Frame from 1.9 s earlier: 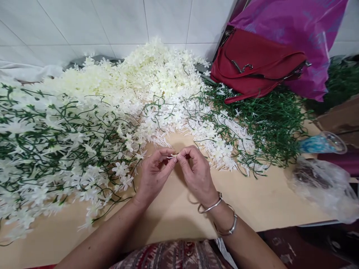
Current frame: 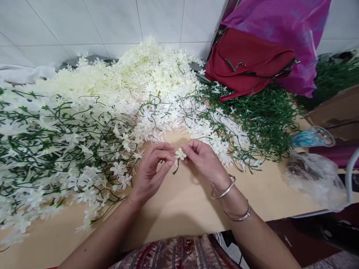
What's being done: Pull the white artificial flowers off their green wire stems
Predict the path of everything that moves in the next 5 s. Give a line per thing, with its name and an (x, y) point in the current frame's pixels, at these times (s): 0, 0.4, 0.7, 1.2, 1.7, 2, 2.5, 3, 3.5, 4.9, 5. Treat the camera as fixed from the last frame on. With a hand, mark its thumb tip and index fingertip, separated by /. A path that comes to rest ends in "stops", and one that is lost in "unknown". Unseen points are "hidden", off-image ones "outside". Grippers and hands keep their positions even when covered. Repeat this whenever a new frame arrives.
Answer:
white artificial flower: (179, 154) (167, 152) (168, 152) (173, 153) (171, 151) (173, 151) (177, 153) (177, 154) (174, 154) (210, 139) (214, 139)
white artificial flower: (182, 154) (182, 142) stops
left hand: (172, 161)/(174, 162) (167, 151)/(165, 150) (168, 152)/(165, 152) (172, 155)/(172, 151) (172, 153)/(170, 149) (172, 154)/(171, 150) (173, 155)/(175, 151) (174, 155)/(176, 151) (173, 156)/(169, 148) (186, 146)/(190, 139) (187, 143)/(191, 137)
right hand: (180, 145)/(184, 153) (186, 142)/(187, 147) (183, 147)/(185, 137) (176, 152)/(174, 154) (173, 155)/(172, 149) (178, 153)/(174, 153) (179, 154)/(180, 153) (177, 154)/(187, 149) (177, 152)/(175, 152) (210, 136)/(209, 138) (216, 135)/(214, 137)

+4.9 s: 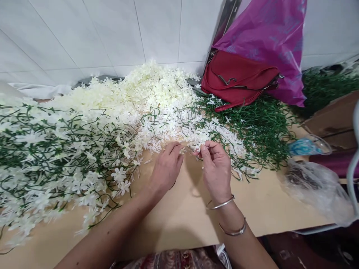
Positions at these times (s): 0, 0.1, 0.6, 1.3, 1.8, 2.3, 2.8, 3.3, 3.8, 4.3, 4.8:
green forked wire stem: (190, 150) (190, 150) (190, 150) (193, 149) (173, 160) (164, 172) (164, 173) (163, 174) (162, 175) (155, 155) (165, 186)
white artificial flower: (203, 147) (206, 147) (211, 144) (212, 145) (189, 154) (179, 161) (177, 162) (176, 164) (176, 162) (166, 154) (181, 172)
left hand: (182, 154)/(186, 148) (183, 151)/(187, 145) (190, 153)/(189, 154) (190, 146)/(191, 147) (175, 154)/(175, 157) (173, 160)/(173, 163) (174, 162)/(175, 164) (174, 163)/(175, 166) (173, 161)/(173, 164) (160, 154)/(161, 155) (174, 168)/(176, 165)
right hand: (202, 144)/(201, 146) (207, 143)/(206, 145) (214, 141)/(213, 141) (213, 141)/(214, 141) (189, 151)/(189, 152) (178, 159)/(179, 159) (176, 161)/(177, 160) (174, 162)/(178, 163) (176, 159)/(178, 160) (176, 157)/(176, 154) (185, 155)/(182, 158)

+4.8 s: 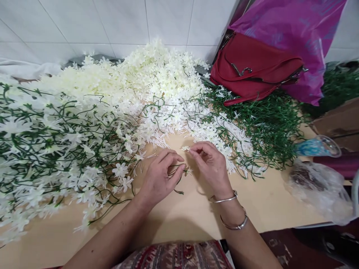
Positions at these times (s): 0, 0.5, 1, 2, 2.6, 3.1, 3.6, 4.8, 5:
green forked wire stem: (175, 187) (172, 185) (172, 185) (172, 185) (172, 185) (176, 185) (185, 161) (177, 161) (174, 165)
white artificial flower: (187, 170) (188, 171) (188, 171) (188, 171) (188, 171) (188, 171) (176, 142) (168, 187) (180, 186)
white artificial flower: (186, 149) (185, 152) (182, 147) (185, 153) (191, 149) (204, 145) (198, 152) (184, 166) (195, 156)
left hand: (181, 164)/(183, 161) (182, 158)/(187, 150) (180, 148)/(183, 145) (187, 152)/(188, 148) (182, 155)/(181, 143) (179, 172)/(183, 170) (171, 149)/(169, 152) (182, 163)/(183, 161) (181, 157)/(181, 158)
right hand: (192, 151)/(189, 154) (197, 147)/(198, 146) (197, 147)/(198, 145) (191, 151)/(188, 154) (195, 148)/(196, 150) (204, 144)/(205, 146) (197, 151)/(198, 153) (185, 166)/(187, 168) (194, 156)/(197, 157)

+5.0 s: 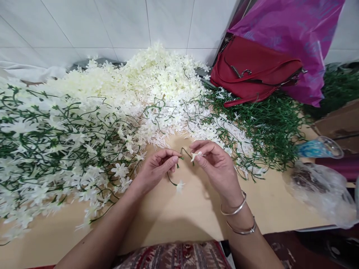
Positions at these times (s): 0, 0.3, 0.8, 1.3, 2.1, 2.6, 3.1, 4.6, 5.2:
green forked wire stem: hidden hidden hidden hidden hidden hidden hidden (181, 175) (184, 197)
green forked wire stem: (174, 164) (172, 164) (173, 164) (175, 158) (177, 158) (178, 160) (177, 162) (136, 176) (136, 176)
white artificial flower: (179, 186) (179, 185) (181, 187) (179, 177) (183, 179) (180, 181) (178, 186) (142, 161) (142, 161)
white artificial flower: (195, 156) (191, 157) (186, 159) (181, 158) (183, 159) (183, 162) (183, 162) hidden hidden
left hand: (181, 157)/(181, 158) (180, 154)/(177, 158) (181, 157)/(179, 162) (179, 155)/(177, 161) (182, 158)/(180, 162) (180, 162)/(180, 166) (181, 162)/(181, 166) (180, 166)/(186, 160) (191, 176)/(194, 177)
right hand: (193, 156)/(197, 157) (190, 156)/(191, 157) (183, 158)/(185, 158) (179, 156)/(181, 159) (182, 158)/(184, 158) (182, 159)/(184, 161) (181, 160)/(183, 160) (187, 152)/(187, 155) (184, 141)/(184, 144)

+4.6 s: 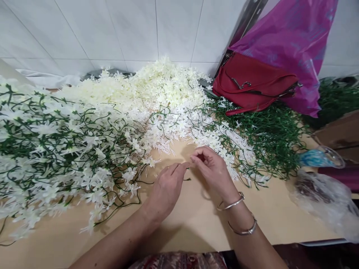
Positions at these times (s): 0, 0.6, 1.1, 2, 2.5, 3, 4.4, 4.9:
green forked wire stem: (186, 179) (188, 200) (179, 167) (180, 165) (185, 175) stops
small white plastic stamen: hidden hidden (186, 155) (190, 152) (200, 145) (201, 144) (194, 148) (195, 148)
left hand: (184, 171)/(191, 165) (196, 181)/(199, 181) (180, 159)/(182, 158) (182, 160)/(183, 161) (179, 151)/(182, 146) (181, 135)/(184, 135) (191, 151)/(191, 147) (189, 153)/(185, 143)
right hand: (192, 157)/(191, 160) (188, 147)/(188, 150) (190, 154)/(189, 154) (192, 153)/(194, 150) (199, 146)/(202, 143) (201, 143)/(203, 143) (193, 148)/(195, 144) (195, 147)/(195, 150)

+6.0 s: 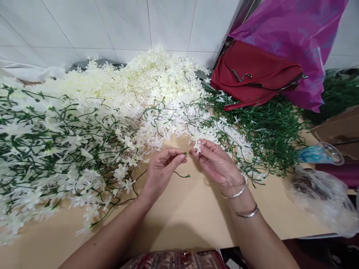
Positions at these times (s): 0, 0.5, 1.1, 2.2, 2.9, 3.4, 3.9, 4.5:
white artificial flower: (197, 146) (188, 151) (182, 151) (184, 153) (182, 152) (183, 151) (182, 153) (188, 159)
small white plastic stamen: (199, 147) (190, 151) (185, 151) (188, 152) (186, 151) (187, 150) (186, 150) (192, 159)
left hand: (186, 156)/(184, 153) (185, 156)/(183, 155) (181, 154)/(181, 155) (184, 156)/(183, 154) (181, 154)/(181, 156) (180, 151)/(181, 152) (179, 154)/(180, 154) (182, 162)/(189, 159)
right hand: (196, 147)/(197, 147) (188, 151)/(189, 151) (182, 150)/(183, 153) (184, 151)/(186, 152) (181, 151)/(183, 154) (186, 150)/(185, 147) (181, 152)/(183, 153) (202, 141)/(200, 142)

